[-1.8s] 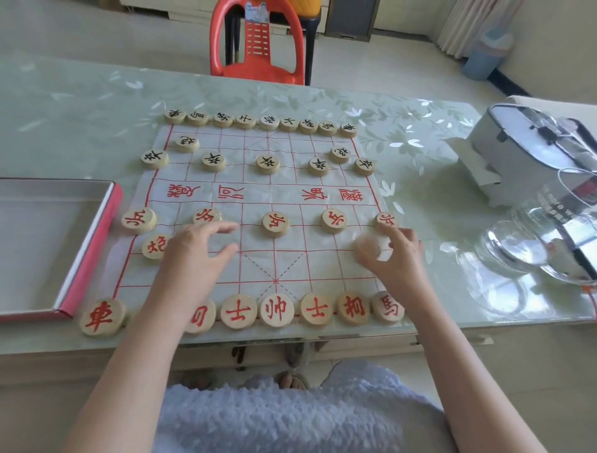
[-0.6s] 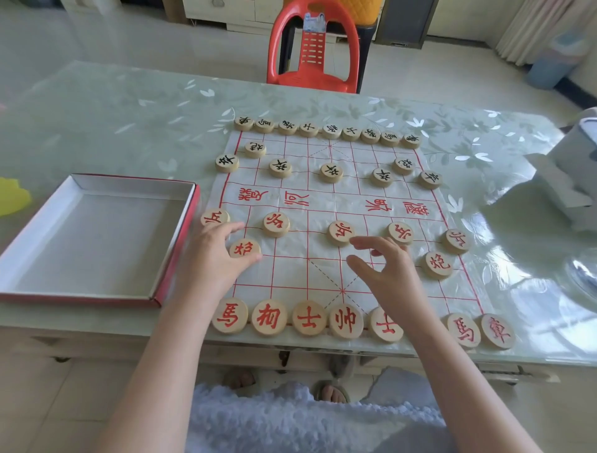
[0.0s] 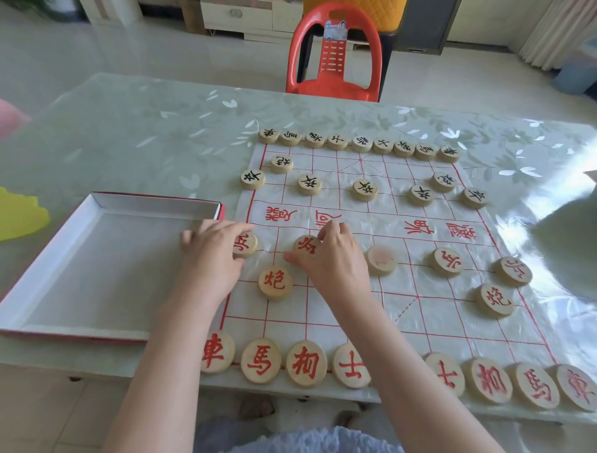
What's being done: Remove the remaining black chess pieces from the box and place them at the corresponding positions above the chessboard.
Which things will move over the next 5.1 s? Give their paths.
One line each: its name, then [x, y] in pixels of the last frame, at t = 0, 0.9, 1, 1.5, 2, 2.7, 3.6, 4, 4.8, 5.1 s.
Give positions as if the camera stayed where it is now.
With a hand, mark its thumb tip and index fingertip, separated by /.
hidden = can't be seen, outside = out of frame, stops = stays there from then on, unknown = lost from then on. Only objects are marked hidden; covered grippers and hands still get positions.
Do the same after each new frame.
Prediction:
red soldier chess piece: [243, 244] [260, 248] [256, 248] [243, 246] [243, 247] [242, 247] [243, 247] [231, 247] stops
left hand: [242, 255]/[252, 219] [268, 259]/[271, 228] [264, 258]/[266, 228] [248, 253]/[241, 213] [248, 255]/[241, 213] [252, 254]/[243, 213] [251, 253]/[244, 217] [308, 238]/[305, 204] [408, 265]/[376, 238] [385, 260]/[406, 227]
right hand: [286, 249]/[322, 229] [300, 253]/[309, 230] [301, 252]/[309, 228] [303, 257]/[308, 229] [306, 257]/[307, 226] [302, 262]/[310, 231] [302, 261]/[310, 230] [357, 248]/[359, 219] [442, 270]/[440, 236] [431, 266]/[440, 236]

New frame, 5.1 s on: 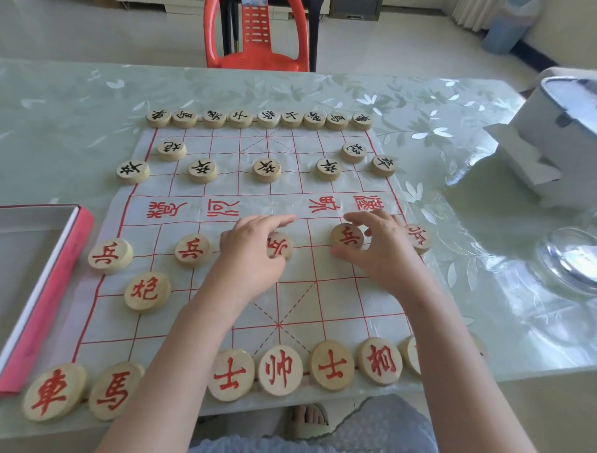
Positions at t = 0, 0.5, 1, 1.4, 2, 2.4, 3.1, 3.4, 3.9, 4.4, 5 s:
left hand: [276, 247]/[297, 207] [286, 252]/[280, 223] [287, 257]/[277, 224] [286, 256]/[278, 221] [312, 242]/[297, 203] [324, 241]/[326, 216] [305, 239]/[305, 216] [299, 239]/[298, 215] [293, 247]/[285, 218] [288, 249]/[281, 215] [290, 249]/[282, 213]
right hand: [331, 246]/[342, 211] [338, 250]/[342, 216] [338, 253]/[343, 217] [339, 252]/[342, 218] [380, 226]/[393, 198] [401, 228]/[430, 225] [407, 231]/[419, 218] [399, 234]/[429, 215] [408, 233]/[418, 210] [406, 239]/[416, 217] [389, 276]/[394, 241]

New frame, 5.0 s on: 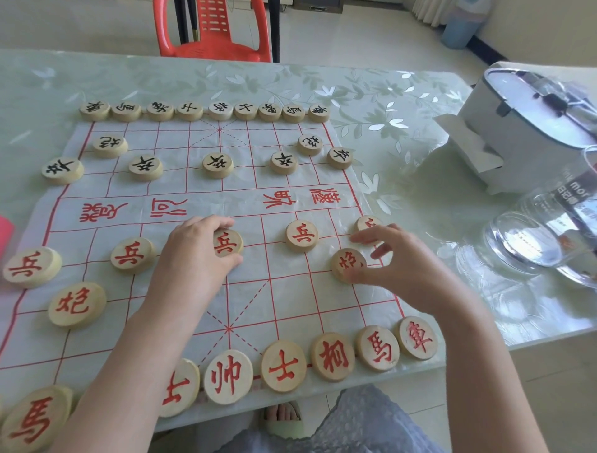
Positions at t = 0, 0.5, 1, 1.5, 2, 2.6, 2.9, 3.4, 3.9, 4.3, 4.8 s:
left hand: [240, 248]/[231, 210] [245, 247]/[231, 211] [254, 197]/[254, 170] [297, 163]/[282, 132] [295, 165]/[279, 143] [294, 167]/[281, 146] [293, 166]/[281, 145] [294, 167]/[277, 138] [157, 178]/[145, 149] [170, 170]/[142, 150] [162, 175]/[148, 147]
right hand: [341, 269]/[347, 233] [338, 275]/[338, 237] [355, 192]/[356, 167] [334, 154]/[327, 137] [335, 165]/[338, 140] [334, 166]/[344, 147] [334, 164]/[346, 147] [333, 166]/[348, 144] [233, 179]/[231, 144] [206, 169]/[216, 149] [208, 169]/[223, 149]

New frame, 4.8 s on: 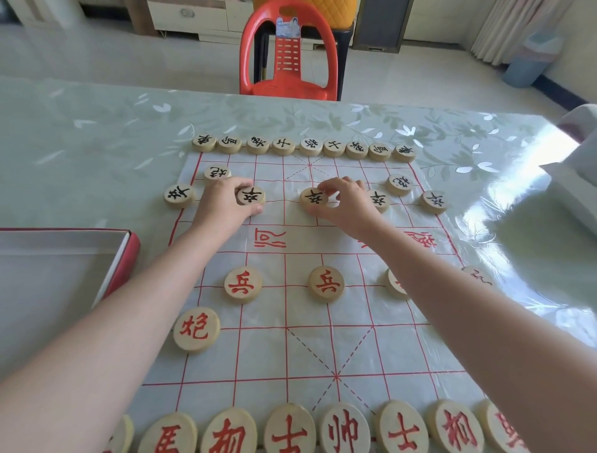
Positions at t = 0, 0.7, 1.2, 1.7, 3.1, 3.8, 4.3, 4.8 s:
black cannon chess piece: [217, 174] [217, 174] [217, 174] [218, 174] [229, 177] stops
left hand: [263, 206]/[252, 179] [266, 206]/[251, 179] [180, 200]/[175, 171] [188, 199]/[186, 171] [199, 204]/[188, 178] [202, 198]/[180, 163] [280, 182]/[277, 161] [295, 186]/[302, 173]
right hand: [305, 203]/[317, 184] [304, 207]/[322, 183] [237, 189]/[243, 168] [207, 176]/[223, 156] [221, 181]/[228, 160] [218, 178]/[236, 149] [380, 186]/[379, 163] [395, 185]/[392, 166]

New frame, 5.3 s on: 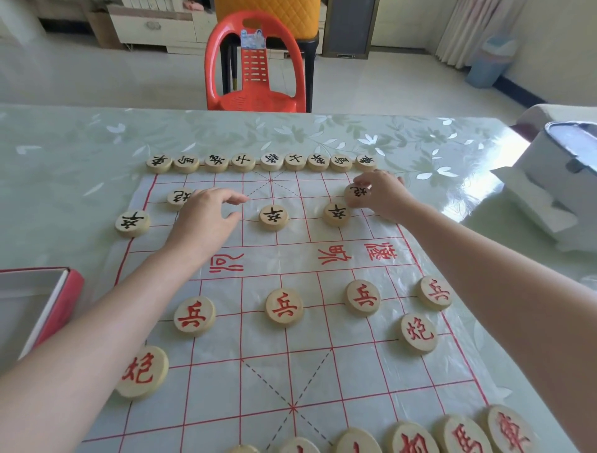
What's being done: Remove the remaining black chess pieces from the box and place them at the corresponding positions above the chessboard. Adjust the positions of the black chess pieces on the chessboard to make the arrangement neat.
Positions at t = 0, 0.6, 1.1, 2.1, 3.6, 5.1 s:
left hand: [237, 208]/[246, 194] [220, 211]/[231, 196] [136, 190]/[144, 176] [167, 166]/[163, 149] [229, 163]/[215, 146] [234, 169]/[219, 150]
right hand: [347, 201]/[354, 181] [346, 201]/[353, 177] [245, 183]/[248, 170] [178, 168]/[185, 152] [240, 169]/[235, 150] [230, 171]/[244, 146]

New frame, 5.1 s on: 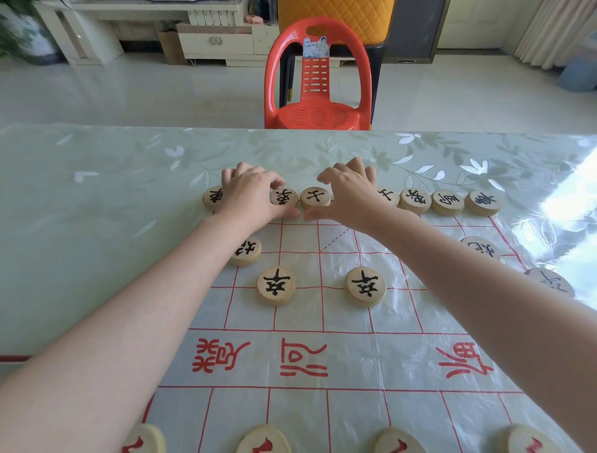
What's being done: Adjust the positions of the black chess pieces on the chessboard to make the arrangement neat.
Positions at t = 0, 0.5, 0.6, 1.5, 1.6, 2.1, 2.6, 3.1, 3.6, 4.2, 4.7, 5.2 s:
left hand: [307, 208]/[287, 181] [298, 206]/[290, 181] [299, 206]/[291, 180] [366, 203]/[349, 172] [377, 198]/[351, 179] [369, 197]/[361, 178] [367, 204]/[356, 177] [372, 210]/[356, 169] [434, 204]/[411, 175] [435, 204]/[418, 182] [434, 206]/[417, 181] [437, 211]/[418, 176]
right hand: [300, 210]/[318, 175] [305, 205]/[319, 183] [304, 205]/[320, 184] [389, 209]/[386, 176] [378, 208]/[378, 180] [370, 204]/[380, 180] [371, 205]/[380, 179] [402, 187]/[406, 158] [442, 208]/[436, 183] [444, 210]/[437, 183] [440, 208]/[442, 180] [485, 210]/[480, 177]

